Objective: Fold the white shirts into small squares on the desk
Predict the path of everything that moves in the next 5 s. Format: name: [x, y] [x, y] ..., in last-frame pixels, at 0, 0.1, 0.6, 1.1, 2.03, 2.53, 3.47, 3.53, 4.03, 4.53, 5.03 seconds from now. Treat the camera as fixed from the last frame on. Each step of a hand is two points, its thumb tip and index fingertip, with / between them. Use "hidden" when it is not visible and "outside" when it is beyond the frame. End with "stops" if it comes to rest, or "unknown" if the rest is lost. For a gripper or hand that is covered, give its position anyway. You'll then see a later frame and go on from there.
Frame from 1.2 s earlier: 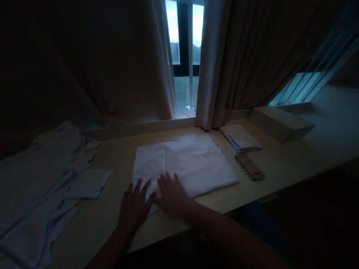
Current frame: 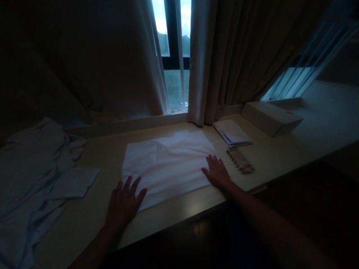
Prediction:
white collared shirt: [171, 166] [171, 166] [171, 166] [171, 166] [171, 166] [168, 175] stops
left hand: [143, 193]/[140, 178] [143, 192]/[140, 178] [143, 202]/[142, 187] [145, 203]/[140, 188] unknown

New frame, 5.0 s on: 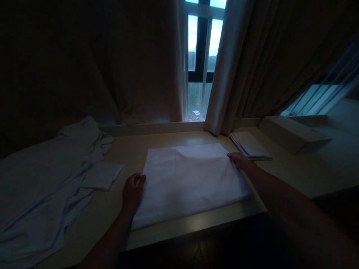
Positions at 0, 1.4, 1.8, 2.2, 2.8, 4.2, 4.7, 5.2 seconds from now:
left hand: [144, 176]/[141, 175] [149, 183]/[150, 174] [153, 181]/[149, 175] [156, 181]/[149, 175] [156, 181]/[149, 174] [210, 199]/[207, 183] [159, 203]/[153, 188] [160, 205]/[154, 189]
right hand: [226, 156]/[226, 157] [219, 169]/[227, 160] [218, 169]/[223, 160] [179, 167]/[181, 157] [168, 184]/[171, 168] unknown

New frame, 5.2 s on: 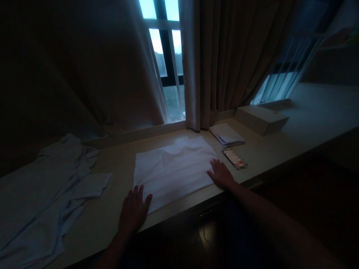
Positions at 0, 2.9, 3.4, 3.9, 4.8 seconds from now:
white collared shirt: [174, 172] [164, 184] [168, 177] [170, 180] [172, 181]
left hand: [150, 200]/[143, 188] [71, 191]/[71, 187] unknown

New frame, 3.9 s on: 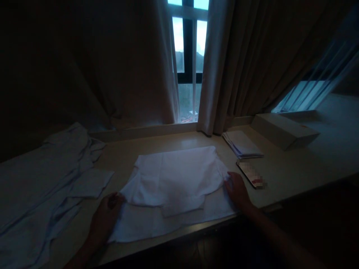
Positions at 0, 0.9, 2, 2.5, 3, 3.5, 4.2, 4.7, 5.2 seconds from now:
white collared shirt: [176, 190] [178, 191] [177, 193] [178, 191] [177, 194] [173, 196] stops
right hand: [227, 181]/[227, 173] [208, 204]/[206, 195] [198, 204]/[197, 203] [196, 208]/[197, 198] [189, 203]/[186, 202] [183, 174]/[186, 177] [196, 229]/[196, 224] [192, 226]/[191, 224] [200, 231]/[196, 228]

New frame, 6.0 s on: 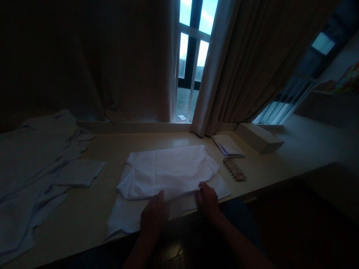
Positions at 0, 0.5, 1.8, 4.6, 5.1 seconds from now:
left hand: [164, 202]/[164, 192] [164, 204]/[165, 202] [177, 207]/[180, 197] [133, 183]/[140, 176] [147, 186]/[146, 173]
right hand: [201, 192]/[199, 187] [202, 192]/[199, 187] [202, 188]/[198, 184] [192, 179]/[190, 175] [191, 180]/[190, 176]

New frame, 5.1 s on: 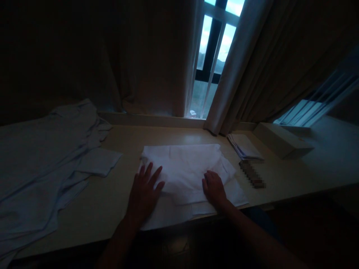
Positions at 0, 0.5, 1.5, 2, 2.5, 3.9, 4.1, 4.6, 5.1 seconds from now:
white collared shirt: [184, 182] [182, 183] [180, 181] [179, 181] [179, 181] [195, 177] [193, 175] [190, 174] [196, 171]
right hand: [205, 180]/[204, 176] [205, 180]/[204, 176] [205, 179]/[203, 174] [205, 179]/[203, 174] [205, 179]/[203, 174] [229, 167]/[228, 165] [236, 168]/[235, 169] [229, 169]/[228, 170] [233, 162]/[233, 165]

